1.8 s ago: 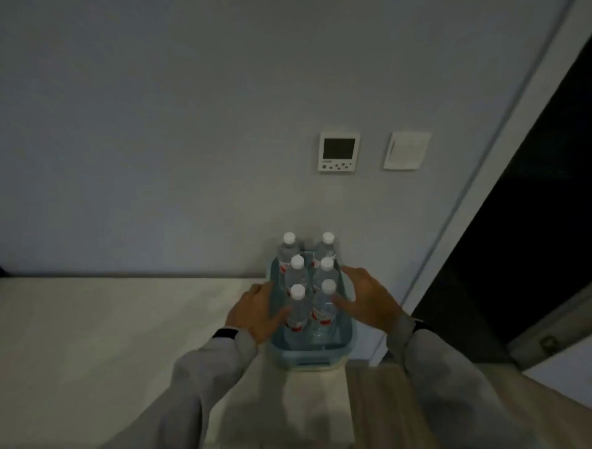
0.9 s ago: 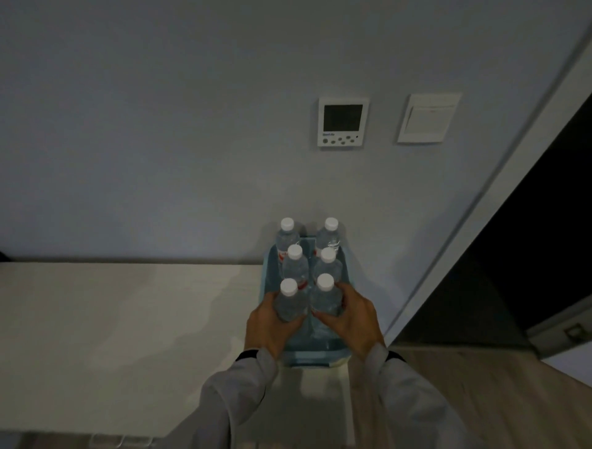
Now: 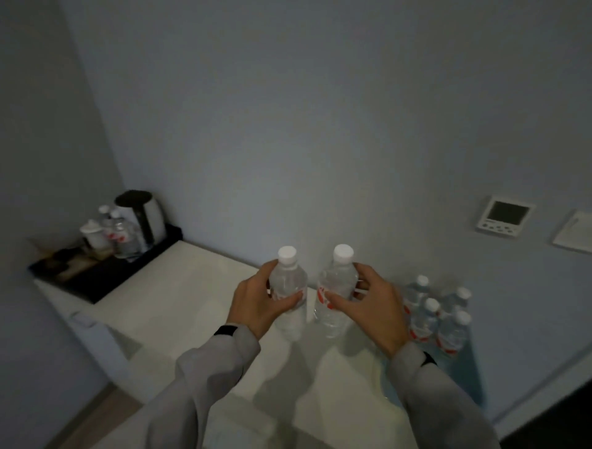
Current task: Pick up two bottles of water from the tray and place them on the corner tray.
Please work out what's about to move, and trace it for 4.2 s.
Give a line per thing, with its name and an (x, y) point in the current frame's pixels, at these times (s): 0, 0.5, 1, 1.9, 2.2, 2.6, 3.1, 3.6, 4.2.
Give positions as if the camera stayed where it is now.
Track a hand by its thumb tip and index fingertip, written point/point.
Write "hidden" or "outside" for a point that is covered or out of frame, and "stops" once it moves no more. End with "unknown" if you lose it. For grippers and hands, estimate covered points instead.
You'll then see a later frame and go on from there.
clear water bottle with white cap: (290, 289) (98, 265) (45, 216) (41, 209) (53, 214) (65, 219) (74, 221) (76, 225) (77, 226)
clear water bottle with white cap: (336, 290) (153, 258) (87, 213) (67, 215) (77, 222) (85, 229) (92, 230) (88, 229) (91, 232)
left hand: (303, 297)/(287, 263) (120, 267)/(104, 237) (63, 217)/(50, 199) (56, 214)/(59, 197) (69, 219)/(70, 208) (79, 227)/(83, 213) (88, 228)/(88, 218) (83, 229)/(96, 221) (88, 228)/(97, 220)
right hand: (325, 298)/(342, 267) (151, 268)/(166, 237) (80, 220)/(99, 201) (66, 220)/(89, 209) (73, 226)/(96, 217) (82, 231)/(102, 225) (87, 233)/(109, 226) (84, 233)/(108, 226) (94, 234)/(111, 227)

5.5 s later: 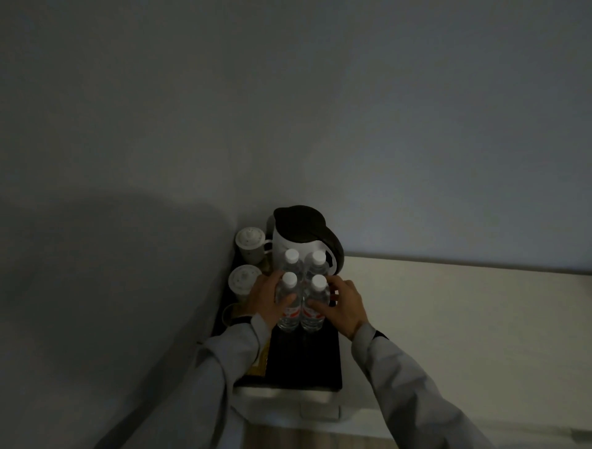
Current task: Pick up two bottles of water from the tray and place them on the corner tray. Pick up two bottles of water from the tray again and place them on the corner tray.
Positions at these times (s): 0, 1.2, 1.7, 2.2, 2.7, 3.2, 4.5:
left hand: (295, 294)/(285, 274) (293, 293)/(286, 277) (293, 294)/(286, 276) (294, 292)/(284, 275) (293, 293)/(285, 277) (295, 291)/(287, 278) (527, 276)/(516, 214)
right hand: (310, 302)/(321, 280) (315, 300)/(322, 279) (314, 299)/(320, 279) (314, 300)/(320, 279) (313, 299)/(321, 279) (312, 300)/(321, 280) outside

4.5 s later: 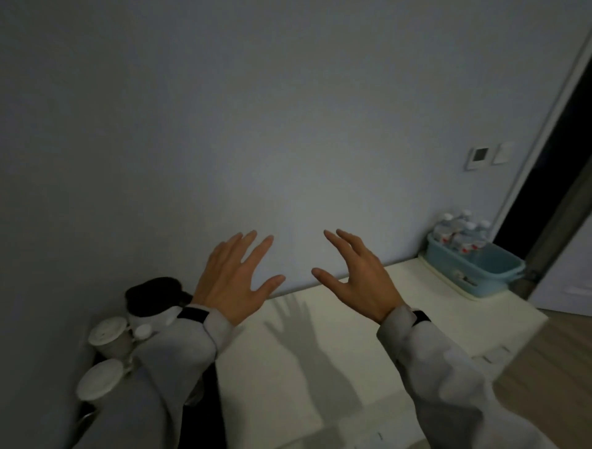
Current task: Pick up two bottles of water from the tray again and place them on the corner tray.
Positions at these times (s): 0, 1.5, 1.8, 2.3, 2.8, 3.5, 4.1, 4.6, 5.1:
clear water bottle with white cap: (461, 240) (461, 240) (461, 240) (463, 240) (463, 239) (463, 222) (403, 334) (229, 427) (112, 428)
clear water bottle with white cap: (475, 239) (475, 239) (475, 239) (476, 237) (476, 238) (479, 213) (414, 293) (274, 352) (183, 368)
left hand: (279, 277)/(269, 237) (489, 208)/(473, 192) (486, 228)/(465, 219) (482, 234)/(454, 227) (480, 233)/(460, 225) (486, 220)/(469, 207) (431, 321)/(401, 306) (265, 400)/(210, 397) (143, 411)/(89, 395)
right hand: (316, 269)/(329, 230) (511, 204)/(510, 187) (499, 224)/(494, 210) (480, 236)/(474, 223) (480, 235)/(474, 225) (489, 215)/(480, 196) (433, 305)/(412, 272) (279, 367)/(266, 329) (174, 386)/(169, 342)

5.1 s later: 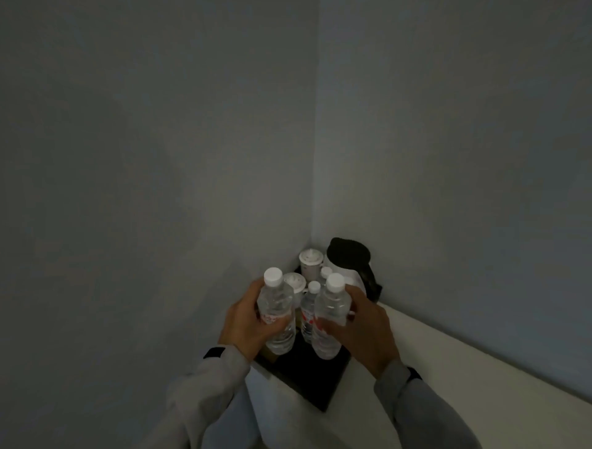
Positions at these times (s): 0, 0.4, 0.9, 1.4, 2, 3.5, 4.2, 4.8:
clear water bottle with white cap: (277, 311) (284, 305) (295, 321) (294, 322) (299, 325) stops
clear water bottle with white cap: (330, 316) (328, 324) (330, 339) (322, 339) (322, 338) (317, 343) (318, 341) (320, 339)
left hand: (294, 317)/(277, 281) (289, 312)/(283, 275) (299, 327)/(298, 296) (300, 327)/(299, 303) (305, 328)/(303, 309) (303, 314)/(300, 304) (302, 314)/(303, 302) (301, 318)/(305, 301)
right hand: (317, 321)/(332, 288) (312, 321)/(336, 298) (318, 328)/(338, 317) (307, 329)/(328, 321) (303, 325)/(330, 320) (308, 330)/(326, 328) (308, 328)/(325, 319) (310, 328)/(327, 315)

